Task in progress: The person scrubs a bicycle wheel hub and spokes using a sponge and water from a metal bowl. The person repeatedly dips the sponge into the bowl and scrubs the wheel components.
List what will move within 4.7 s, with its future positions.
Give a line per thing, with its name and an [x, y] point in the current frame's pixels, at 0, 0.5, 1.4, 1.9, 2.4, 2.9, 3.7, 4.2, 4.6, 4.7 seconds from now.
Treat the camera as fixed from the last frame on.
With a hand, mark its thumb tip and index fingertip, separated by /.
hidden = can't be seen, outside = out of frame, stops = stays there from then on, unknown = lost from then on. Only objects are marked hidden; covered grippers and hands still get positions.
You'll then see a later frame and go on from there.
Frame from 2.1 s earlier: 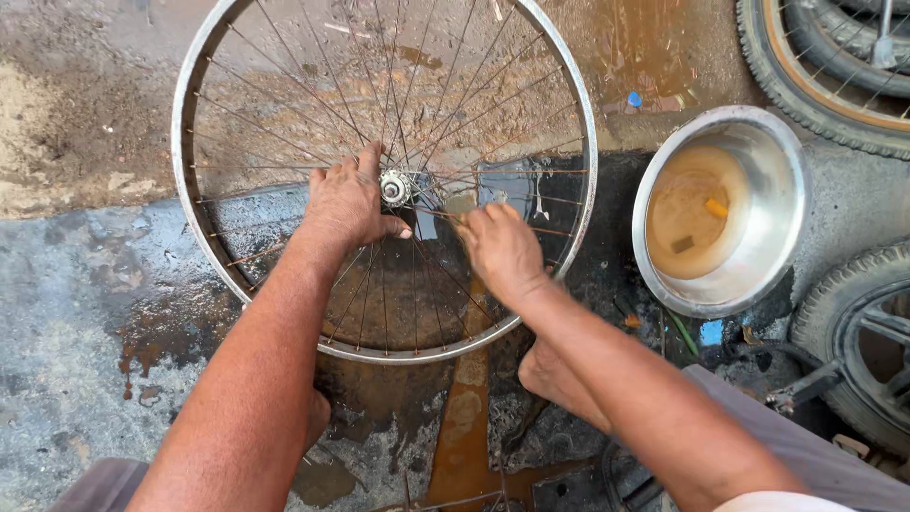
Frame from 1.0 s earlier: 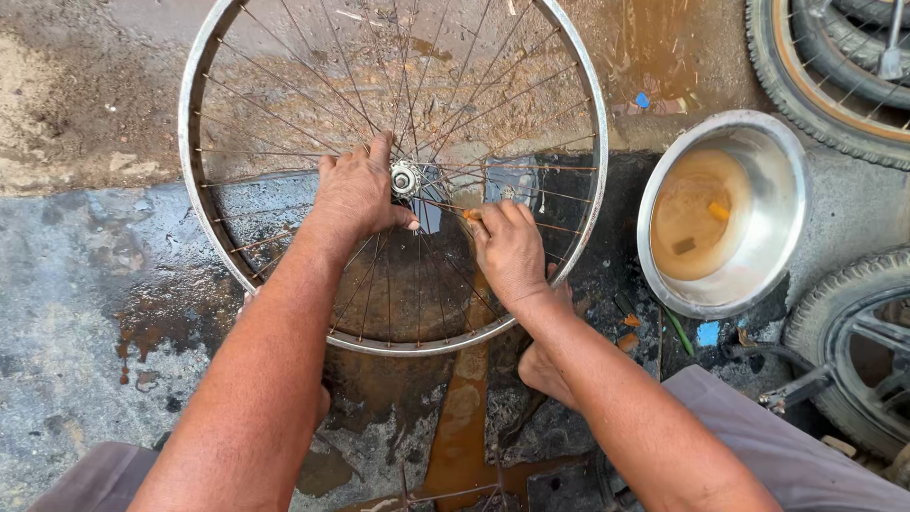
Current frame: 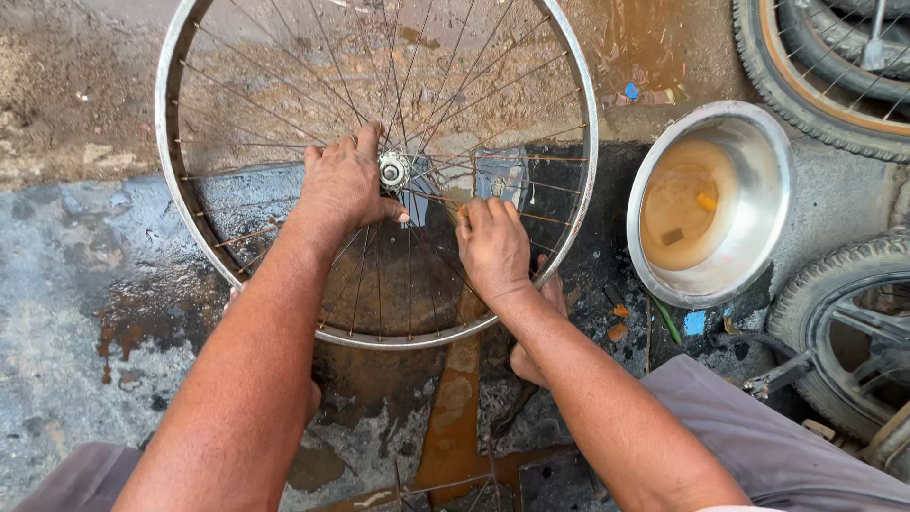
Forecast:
small orange scrub pad: [464, 212] [465, 211] [507, 246] [471, 226] [457, 212] [472, 207] hidden hidden [543, 189] [526, 197]
left hand: [405, 221]/[372, 123] [402, 221]/[370, 125] [405, 223]/[372, 127] [403, 226]/[369, 130] [402, 224]/[369, 127] [402, 226]/[367, 129] [401, 224]/[368, 128] [398, 226]/[364, 129] [422, 210]/[345, 138] [424, 208]/[341, 145]
right hand: [467, 223]/[475, 220] [466, 224]/[472, 221] [505, 256]/[509, 253] [472, 238]/[478, 229] [467, 227]/[474, 223] [476, 211]/[476, 205] [495, 222]/[498, 215] [498, 226]/[496, 213] [548, 193]/[541, 189] [538, 193]/[527, 189]

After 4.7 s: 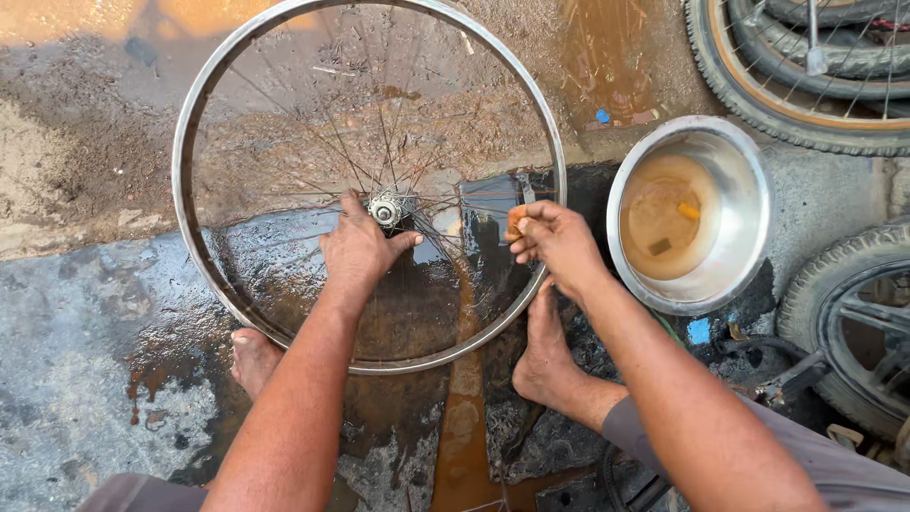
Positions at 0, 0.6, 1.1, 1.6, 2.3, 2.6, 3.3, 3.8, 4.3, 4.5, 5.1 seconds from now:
silver spoked bicycle wheel without tire: [381, 202] [379, 205] [381, 206] [377, 208] [374, 208] [374, 209] [372, 205] [375, 203] [371, 211] [369, 211] [353, 196]
small orange scrub pad: [515, 223] [487, 228] [507, 228] [467, 211] [436, 209] [426, 211] [426, 207] [473, 246] [522, 287] [528, 242] [548, 73]
left hand: [421, 241]/[342, 190] [416, 243]/[351, 200] [415, 243]/[354, 198] [411, 242]/[354, 199] [411, 243]/[354, 201] [411, 244]/[353, 200] [410, 242]/[352, 199] [409, 240]/[352, 197] [393, 247]/[339, 208] [392, 245]/[339, 206] [360, 232]/[302, 186]
right hand: [525, 219]/[515, 216] [496, 227]/[488, 219] [499, 226]/[505, 219] [454, 218]/[456, 206] [421, 215]/[416, 205] [410, 217]/[409, 210] [418, 216]/[418, 211] [419, 217]/[420, 211] [554, 266]/[543, 263] [646, 108]/[643, 70] [778, 282]/[774, 265]

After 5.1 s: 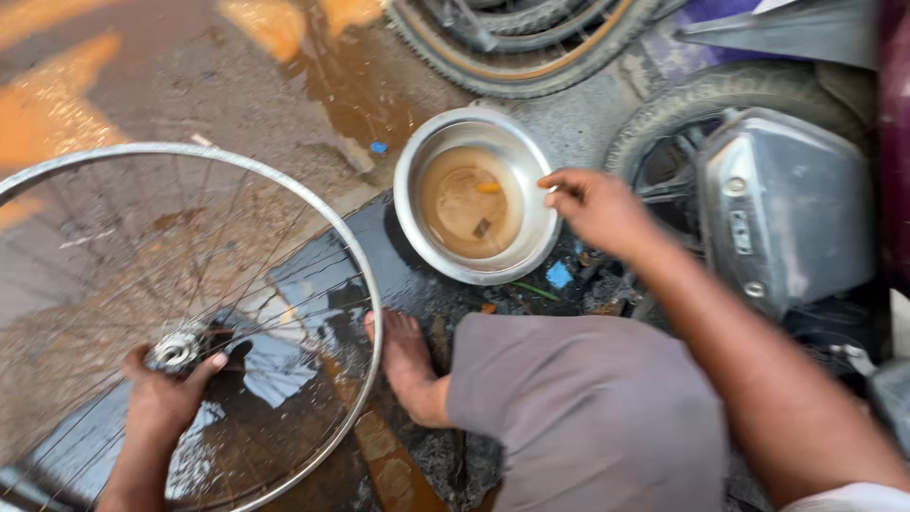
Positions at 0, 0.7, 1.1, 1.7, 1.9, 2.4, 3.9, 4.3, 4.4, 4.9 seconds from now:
silver spoked bicycle wheel without tire: [173, 346] [142, 353] [142, 353] [137, 357] [143, 356] [160, 354] [76, 385] [111, 367] [114, 361] [96, 377]
small orange scrub pad: [318, 134] outside stops
small brown-orange scrub pad: [493, 328] [493, 329] [494, 311] [445, 229] [469, 192] [416, 129] [212, 367] [200, 334] [176, 336] [153, 355]
right hand: [550, 209]/[544, 196] [492, 350]/[498, 336] [483, 312]/[491, 309] [463, 212]/[458, 200] [473, 202]/[464, 187] [433, 125]/[426, 125] [246, 351]/[234, 341] [221, 328]/[213, 323] [206, 328]/[196, 323] [183, 345]/[177, 336]

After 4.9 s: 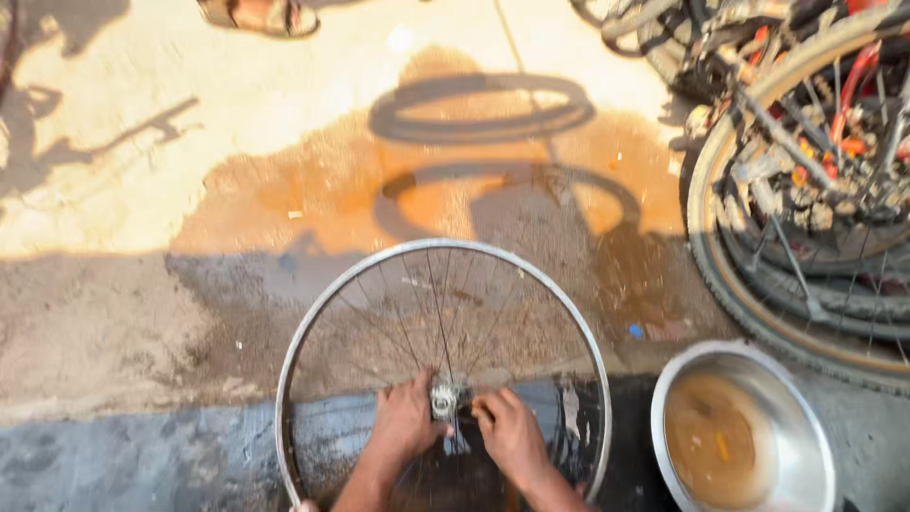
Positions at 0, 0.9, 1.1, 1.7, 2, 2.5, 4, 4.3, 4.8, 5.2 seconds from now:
silver spoked bicycle wheel without tire: [444, 398] [442, 411] [443, 418] [442, 415] stops
small brown-orange scrub pad: [476, 408] hidden hidden hidden hidden hidden [482, 416] [486, 426] hidden hidden
left hand: [451, 434]/[429, 370] [447, 450]/[426, 384] [448, 451]/[426, 385] [447, 452]/[423, 387] [446, 448]/[423, 381] [449, 447]/[424, 378] stops
right hand: [478, 411]/[479, 401] [481, 425]/[482, 425] [459, 420]/[463, 412] [476, 434]/[477, 429] [477, 443]/[474, 432] [485, 441]/[484, 426] [483, 422]/[484, 415] [488, 428]/[493, 427] [478, 435]/[481, 432] [490, 443]/[490, 434]

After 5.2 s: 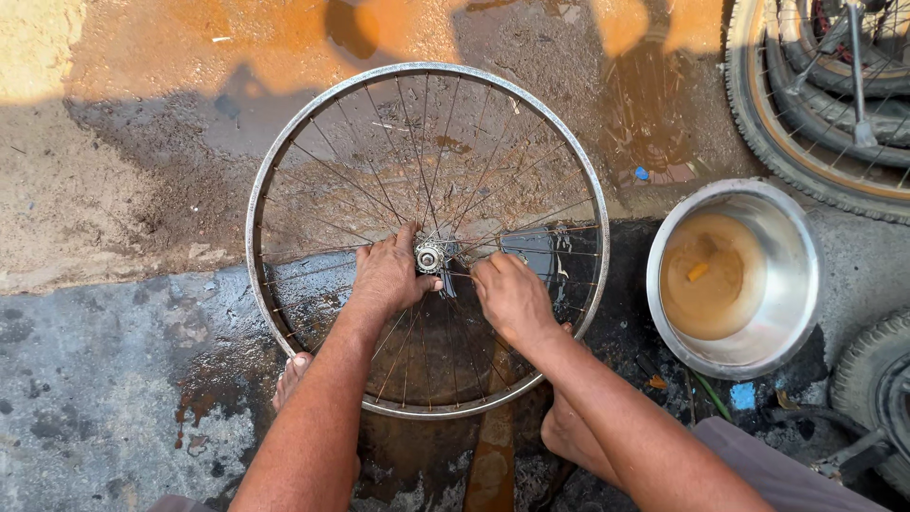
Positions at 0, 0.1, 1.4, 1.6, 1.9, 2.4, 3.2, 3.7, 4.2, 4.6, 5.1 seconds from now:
small brown-orange scrub pad: hidden hidden hidden hidden hidden hidden [452, 256] [456, 251] [467, 259] [476, 265] [487, 273]
left hand: [441, 288]/[414, 224] [442, 289]/[410, 223] [449, 279]/[399, 239] [450, 279]/[399, 240] [450, 280]/[400, 240] [445, 280]/[401, 241] [430, 284]/[415, 203] [433, 290]/[414, 199] [433, 294]/[414, 211] [433, 295]/[413, 212] [443, 290]/[392, 214]
right hand: [479, 284]/[479, 275] [469, 282]/[467, 276] [471, 262]/[473, 256] [456, 258]/[458, 251] [463, 271]/[464, 263] [462, 274]/[460, 266] [459, 260]/[459, 252] [464, 262]/[464, 260] [464, 278]/[462, 274] [455, 283]/[457, 275] [488, 275]/[490, 267]

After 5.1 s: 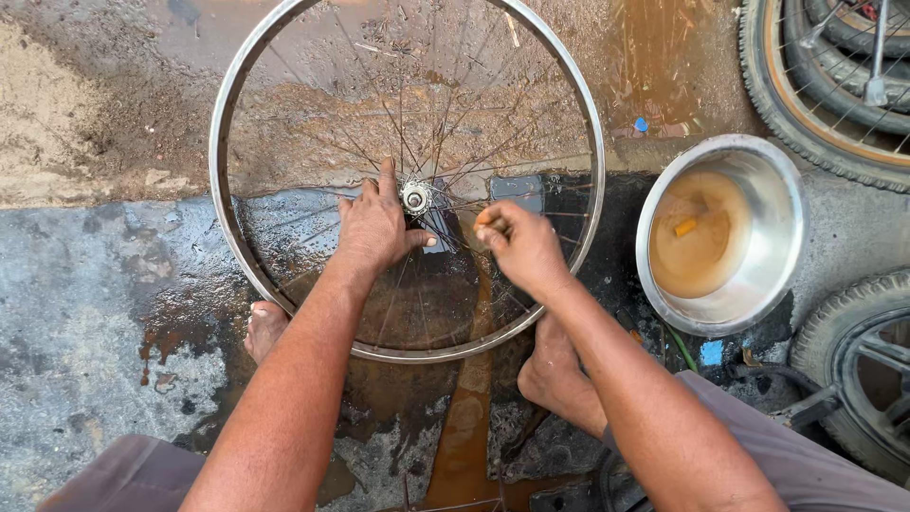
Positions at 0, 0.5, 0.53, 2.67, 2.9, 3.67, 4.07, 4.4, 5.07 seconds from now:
silver spoked bicycle wheel without tire: [412, 191] [414, 192] [415, 190] hidden hidden hidden [406, 150] [432, 149] [431, 156]
small brown-orange scrub pad: [482, 228] [465, 228] [467, 227] hidden hidden hidden [536, 172] [470, 163] [456, 157]
right hand: [482, 229]/[485, 221] [462, 229]/[465, 228] [462, 230]/[464, 229] unknown

